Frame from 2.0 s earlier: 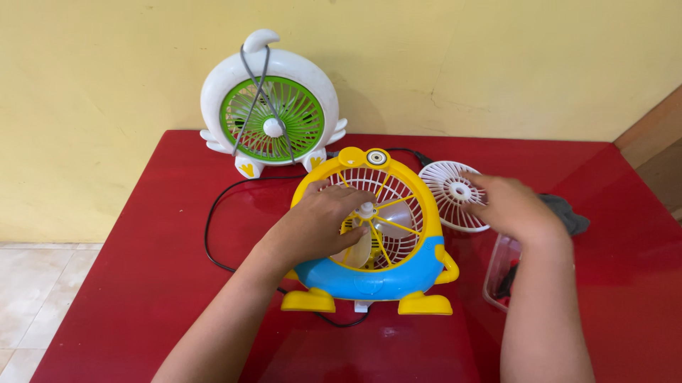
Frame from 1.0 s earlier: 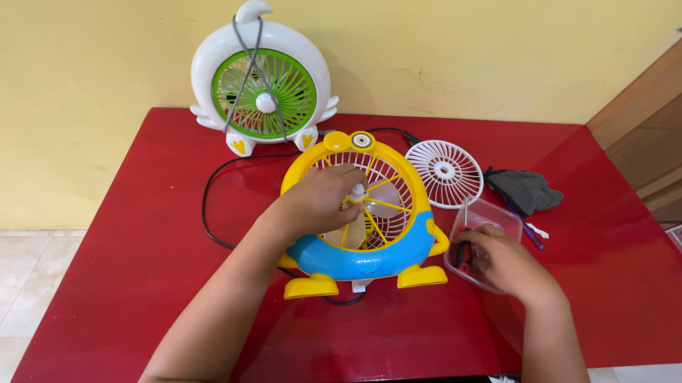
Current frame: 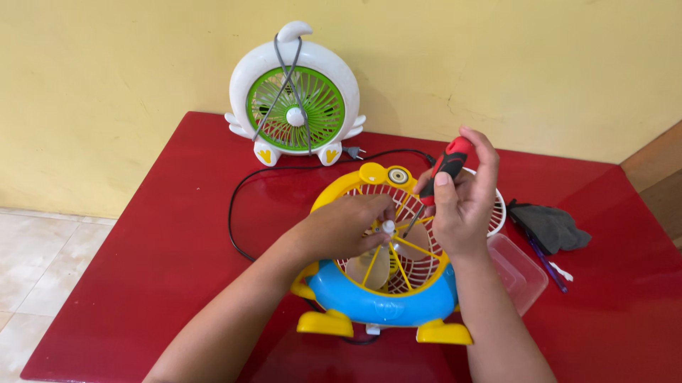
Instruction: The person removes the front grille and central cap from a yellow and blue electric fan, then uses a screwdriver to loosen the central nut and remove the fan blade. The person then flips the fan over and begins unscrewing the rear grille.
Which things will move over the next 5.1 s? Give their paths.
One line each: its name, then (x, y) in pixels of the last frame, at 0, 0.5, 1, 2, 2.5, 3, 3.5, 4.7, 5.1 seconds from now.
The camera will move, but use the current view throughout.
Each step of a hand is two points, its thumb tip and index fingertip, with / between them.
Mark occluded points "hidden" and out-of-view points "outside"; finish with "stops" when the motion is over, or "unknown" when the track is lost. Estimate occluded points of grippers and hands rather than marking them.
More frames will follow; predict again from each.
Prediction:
red and black screwdriver: (442, 176) (433, 178) (437, 182) (428, 182) (429, 187) (434, 189) (430, 181) stops
right hand: (439, 170)/(464, 131) (425, 186)/(456, 150) (424, 193)/(453, 155) (425, 198)/(439, 158) (430, 189)/(448, 157) (433, 190)/(460, 160) (428, 187)/(462, 152) (428, 186)/(454, 151) (434, 192)/(462, 150)

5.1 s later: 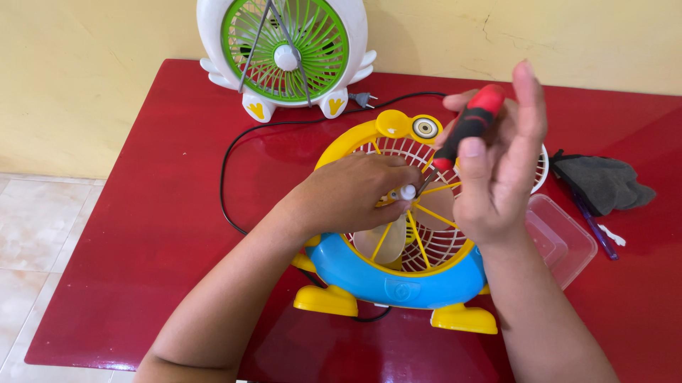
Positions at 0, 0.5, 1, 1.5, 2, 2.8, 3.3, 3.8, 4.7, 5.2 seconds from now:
red and black screwdriver: (465, 133) (465, 138) (475, 135) (484, 142) (487, 151) (468, 148) (477, 148) (479, 148) (481, 145) (486, 148)
right hand: (470, 146)/(514, 85) (477, 142)/(504, 86) (479, 145)/(519, 89) (493, 157)/(520, 95) (493, 155)/(529, 100) (453, 160)/(511, 112) (482, 159)/(524, 110) (491, 152)/(523, 105) (495, 139)/(524, 97) (518, 140)/(539, 103)

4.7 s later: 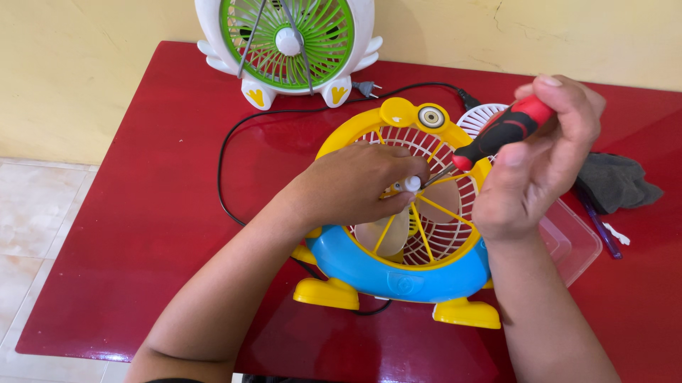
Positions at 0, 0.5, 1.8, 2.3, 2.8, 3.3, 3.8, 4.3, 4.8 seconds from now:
red and black screwdriver: (496, 137) (501, 141) (526, 157) (442, 168) (438, 169) (443, 171) (544, 168) (628, 179) (659, 164)
left hand: (412, 198)/(421, 183) (408, 199)/(422, 181) (409, 196)/(421, 180) (407, 194)/(414, 178) (405, 198)/(407, 174) (406, 196)/(410, 171) (408, 194)/(406, 179) (411, 194)/(412, 176) (416, 191)/(414, 171)
right hand: (512, 131)/(545, 87) (537, 133)/(561, 94) (488, 154)/(513, 141) (419, 189)/(433, 165) (417, 190)/(427, 161) (425, 195)/(429, 168) (521, 187)/(528, 166) (595, 204)/(616, 188) (616, 177)/(644, 164)

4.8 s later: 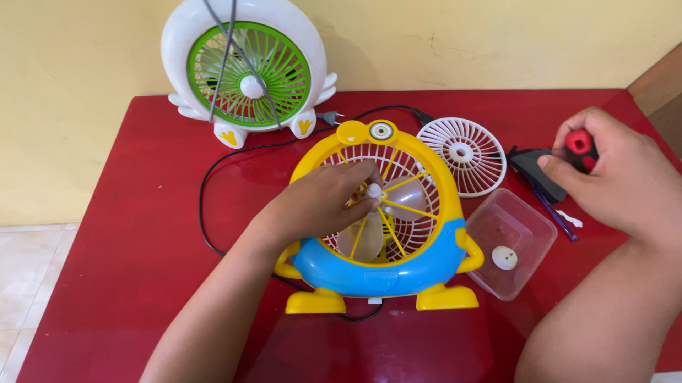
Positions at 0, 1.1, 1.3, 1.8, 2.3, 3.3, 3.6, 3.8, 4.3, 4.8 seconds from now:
red and black screwdriver: (579, 150) (400, 167) (400, 172) (391, 185) (375, 193) (394, 185) (390, 188) (380, 183) (390, 159) (379, 149)
left hand: (379, 203)/(375, 185) (371, 220)/(375, 190) (369, 219)/(375, 189) (371, 221)/(372, 194) (370, 220)/(377, 187) (372, 221)/(376, 192) (372, 221)/(375, 193) (374, 217)/(376, 190) (374, 199)/(371, 188) (376, 193)/(361, 185)
right hand: (548, 166)/(568, 152) (394, 181)/(425, 140) (392, 186)/(422, 144) (379, 202)/(403, 160) (356, 211)/(374, 156) (389, 209)/(414, 152) (382, 210)/(404, 145) (378, 201)/(407, 125) (375, 177)/(430, 102) (371, 171)/(401, 106)

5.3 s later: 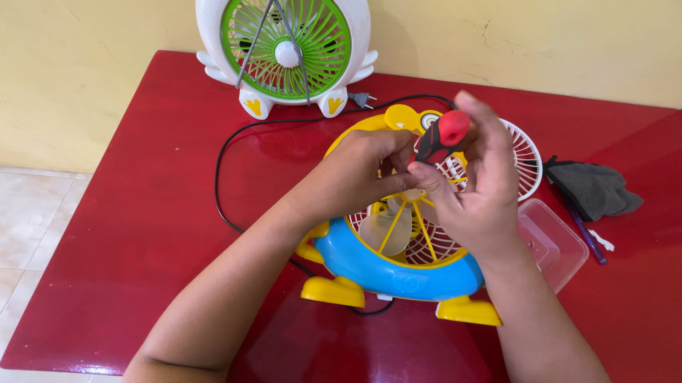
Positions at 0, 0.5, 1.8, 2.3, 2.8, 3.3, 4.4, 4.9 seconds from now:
red and black screwdriver: (437, 140) (440, 132) (439, 151) (436, 145) (421, 132) (424, 143) (410, 155) (422, 149)
left hand: (416, 184)/(409, 166) (414, 181)/(420, 168) (417, 190)/(414, 158) (423, 187)/(426, 161) (430, 178)/(404, 141) (426, 176)/(411, 140) (396, 197)/(396, 182) (391, 199)/(385, 182)
right hand: (414, 170)/(465, 103) (437, 164)/(470, 97) (415, 176)/(465, 115) (437, 167)/(468, 103) (413, 177)/(453, 123) (392, 126)/(422, 98) (392, 139)/(414, 120) (416, 129)/(434, 113)

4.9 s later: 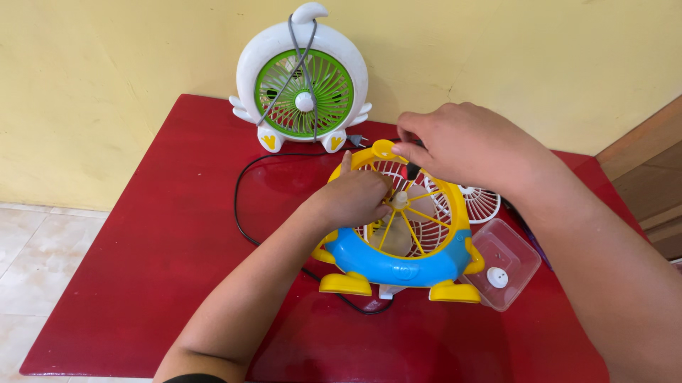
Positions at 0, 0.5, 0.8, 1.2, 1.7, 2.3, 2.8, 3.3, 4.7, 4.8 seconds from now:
red and black screwdriver: (412, 169) (411, 163) (408, 165) (403, 167) (395, 167) (402, 171) (407, 169) (416, 160) (424, 158) (424, 160)
left hand: (385, 214)/(378, 201) (390, 208)/(392, 196) (376, 207)/(396, 192) (384, 199)/(386, 198) (381, 202)/(384, 195) (382, 203)/(397, 198) (374, 202)/(397, 199) (396, 202)/(392, 197) (379, 193)/(398, 198) (381, 193)/(400, 197)
right hand: (409, 154)/(420, 144) (402, 168)/(390, 144) (402, 169)/(400, 143) (388, 172)/(388, 143) (387, 184)/(388, 147) (399, 185)/(401, 145) (400, 171)/(413, 141) (425, 161)/(426, 139) (430, 158)/(439, 135) (428, 158)/(437, 133)

